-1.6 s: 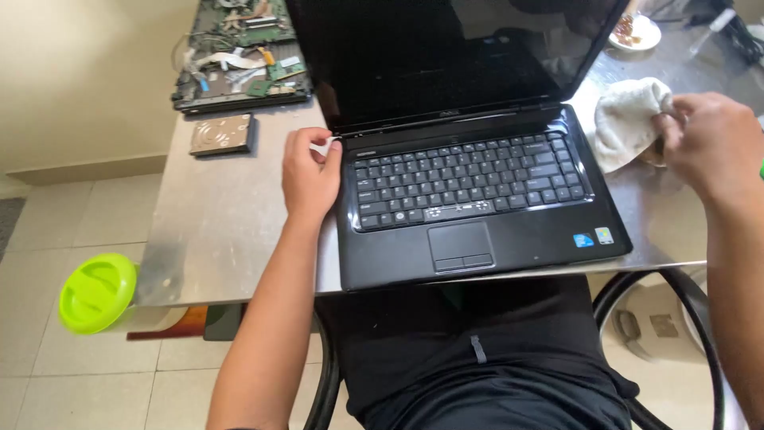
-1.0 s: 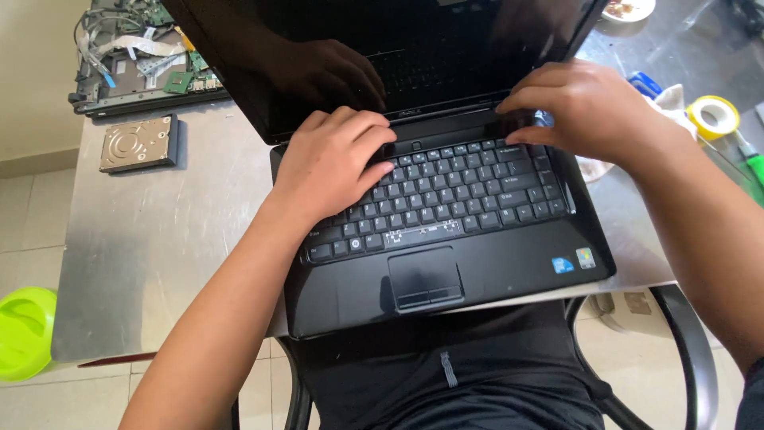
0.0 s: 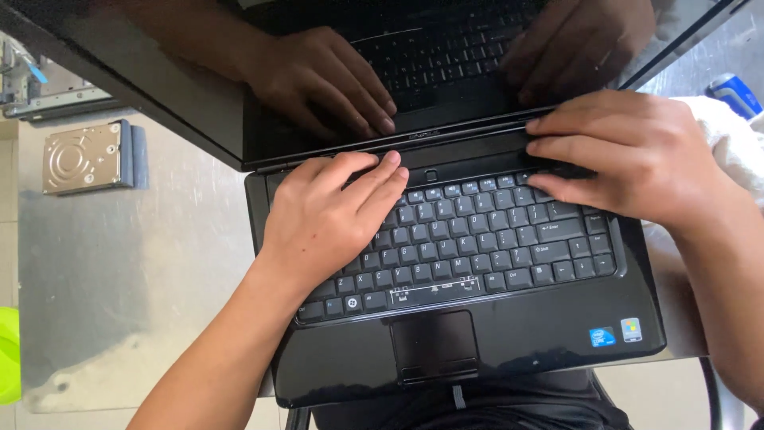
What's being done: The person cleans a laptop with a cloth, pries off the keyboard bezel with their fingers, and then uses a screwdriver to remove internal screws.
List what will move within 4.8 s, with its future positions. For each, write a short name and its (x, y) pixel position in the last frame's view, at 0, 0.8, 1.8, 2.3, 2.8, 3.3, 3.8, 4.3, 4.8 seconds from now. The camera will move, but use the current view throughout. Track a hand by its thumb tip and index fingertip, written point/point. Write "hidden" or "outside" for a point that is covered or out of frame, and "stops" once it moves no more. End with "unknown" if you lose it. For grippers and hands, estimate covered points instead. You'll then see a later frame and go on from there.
long black keyboard bezel strip: (430, 167) (433, 166) (421, 188) (416, 179) (415, 178) (412, 177) (419, 173) (412, 178) (423, 169)
left hand: (389, 165)/(398, 172) (342, 202)/(359, 181) (225, 208)/(229, 213) (261, 211)/(240, 205) (259, 219)/(245, 200) (254, 218)/(238, 204) (261, 202)/(239, 195) (255, 200)/(245, 191) (260, 196)/(247, 188)
right hand: (527, 176)/(540, 147) (499, 165)/(496, 143) (479, 190)/(446, 175) (436, 210)/(404, 203) (349, 214)/(339, 211) (312, 208)/(293, 211) (316, 216)/(293, 210) (303, 219)/(290, 214) (309, 210)/(294, 211)

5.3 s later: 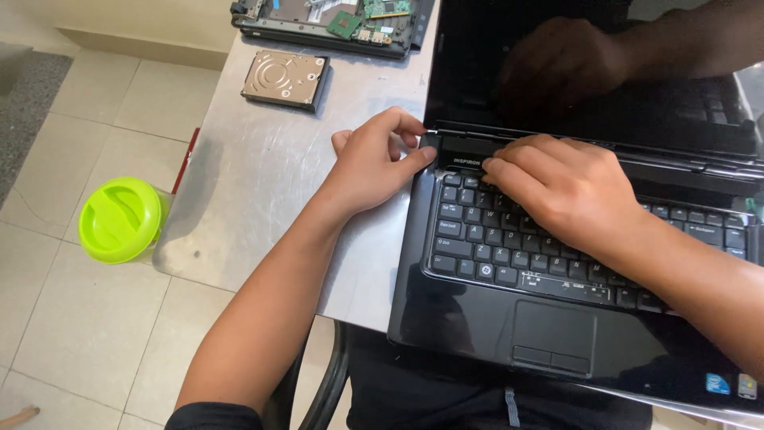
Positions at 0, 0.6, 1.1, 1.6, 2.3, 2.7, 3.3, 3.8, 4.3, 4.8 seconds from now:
black Dell laptop: (580, 189) (580, 189) (580, 189) (575, 171) (579, 173) (580, 174) (573, 178) (561, 179) (578, 178) (580, 181)
long black keyboard bezel strip: (599, 167) (569, 170) (585, 177) stops
left hand: (432, 152)/(423, 141) (461, 171)/(454, 157) (417, 114)/(400, 93) (397, 78)/(419, 78) (406, 58)/(424, 102) (409, 58)/(427, 99) (436, 47)/(436, 60) (427, 51)/(420, 55) (439, 64)/(418, 50) (511, 186)/(517, 159)
right hand: (496, 166)/(495, 165) (645, 173)/(663, 163) outside outside outside outside outside outside outside (729, 209)/(757, 155)

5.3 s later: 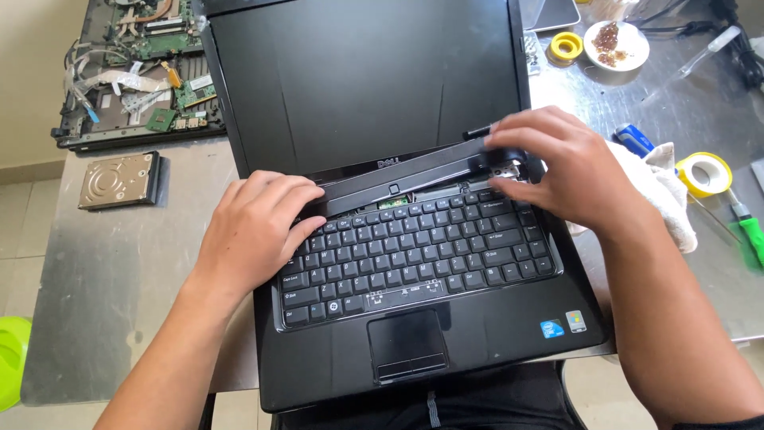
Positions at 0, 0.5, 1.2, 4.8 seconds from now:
long black keyboard bezel strip: (394, 184) (393, 190) (399, 155) (183, 245)
left hand: (318, 218)/(316, 193) (300, 152)/(294, 137) (263, 175)/(268, 146) (177, 306)/(143, 301)
right hand: (489, 182)/(488, 146) (498, 164)/(504, 152) (531, 130)/(534, 141) (520, 158)/(512, 125)

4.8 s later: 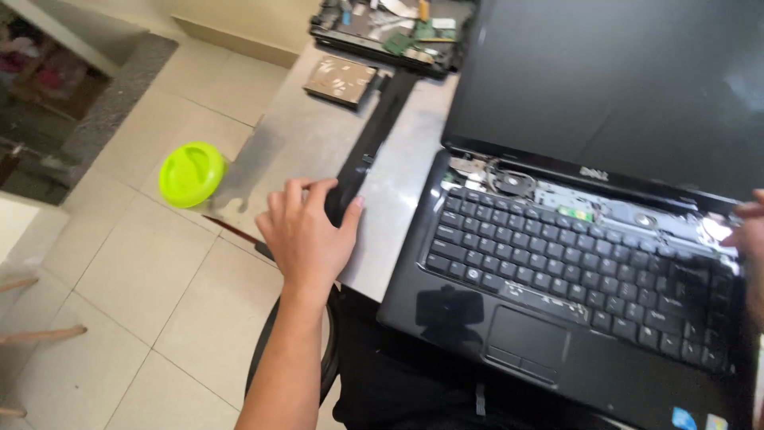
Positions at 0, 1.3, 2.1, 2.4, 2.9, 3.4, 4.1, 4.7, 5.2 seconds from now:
black Dell laptop: (579, 209) (590, 195) (568, 200) (580, 194) (589, 193) (586, 186) (583, 182) (584, 192) (578, 191)
white cleaning cloth: outside outside outside outside (631, 145) (562, 19) (672, 55) (751, 113) outside
left hand: (357, 201)/(334, 184) (471, 57)/(478, 40) (459, 58)/(456, 77) (463, 60)/(478, 55) (458, 59)/(474, 57) (430, 53)/(473, 41) (468, 61)/(480, 54) (459, 59)/(469, 52) (473, 62)/(475, 48)
right hand: (731, 237)/(743, 198) outside outside outside (534, 142)/(544, 119) outside (603, 63)/(621, 71) (656, 142)/(656, 128) outside

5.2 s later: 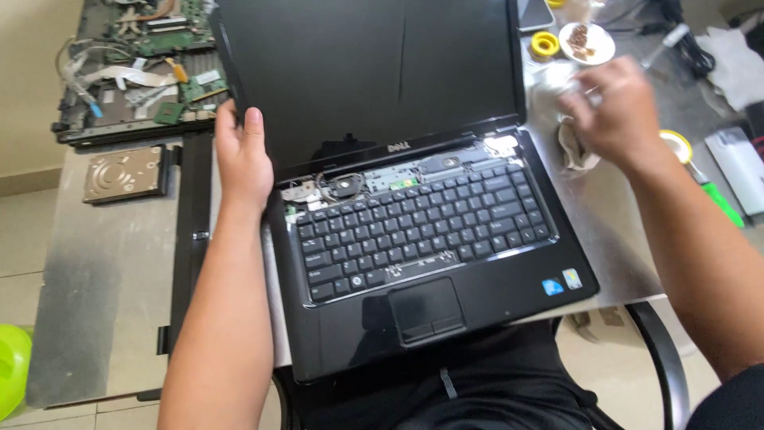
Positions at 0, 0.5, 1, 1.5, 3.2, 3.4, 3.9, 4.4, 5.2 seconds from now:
black Dell laptop: (403, 173) (400, 172) (402, 180) (411, 190) stops
white cleaning cloth: (571, 110) (592, 135) stops
white and gray cleaning brush: (737, 170) (737, 170) (737, 170) (737, 170) (738, 166) (622, 192) (541, 188) (477, 215) (674, 199)
left hand: (251, 111)/(249, 97) (253, 114)/(244, 96) (324, 196)/(275, 146) (420, 330)/(368, 255) (433, 373)/(437, 310) (430, 369)/(436, 308) (425, 365)/(428, 306) stops
right hand: (563, 95)/(575, 79) (542, 199)/(552, 166) (528, 229)/(522, 178) (442, 312)/(436, 238) (731, 152)/(721, 154) (592, 220)/(647, 165) (519, 219)/(546, 169) (463, 245)/(482, 195) (653, 203)/(686, 168)

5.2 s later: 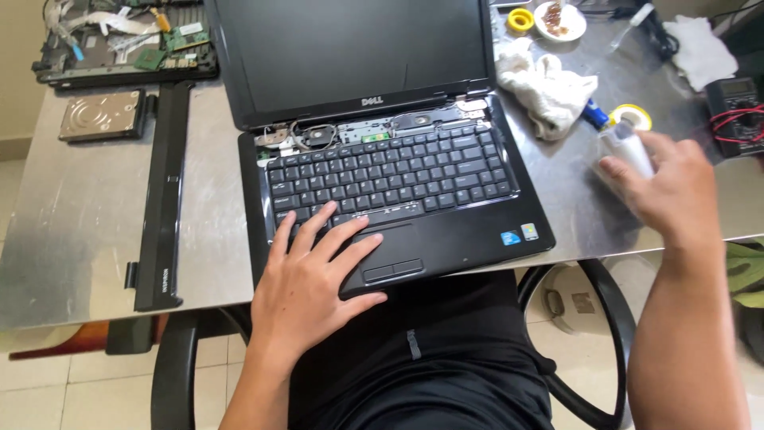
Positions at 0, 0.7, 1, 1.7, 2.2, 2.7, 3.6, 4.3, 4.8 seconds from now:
white cleaning cloth: (544, 90) (544, 90) (537, 65) (508, 137) (425, 164) (372, 181) (231, 293) (231, 254) (303, 262)
white and gray cleaning brush: (623, 161) (620, 178) stops
left hand: (382, 295)/(377, 236) (380, 298)/(380, 240) (380, 297)/(377, 239) (377, 299)/(374, 234) (360, 273)/(321, 199) (323, 255)/(270, 195) (56, 417)/outside (201, 345)/(140, 333) (301, 312)/(294, 282)
right hand: (603, 162)/(634, 131) (494, 129)/(519, 123) (529, 82)/(555, 56) (477, 167)/(499, 173) (371, 165)/(398, 173) (368, 153)/(392, 174) (194, 337)/(212, 336) (209, 263)/(220, 233) (329, 306)/(309, 260)

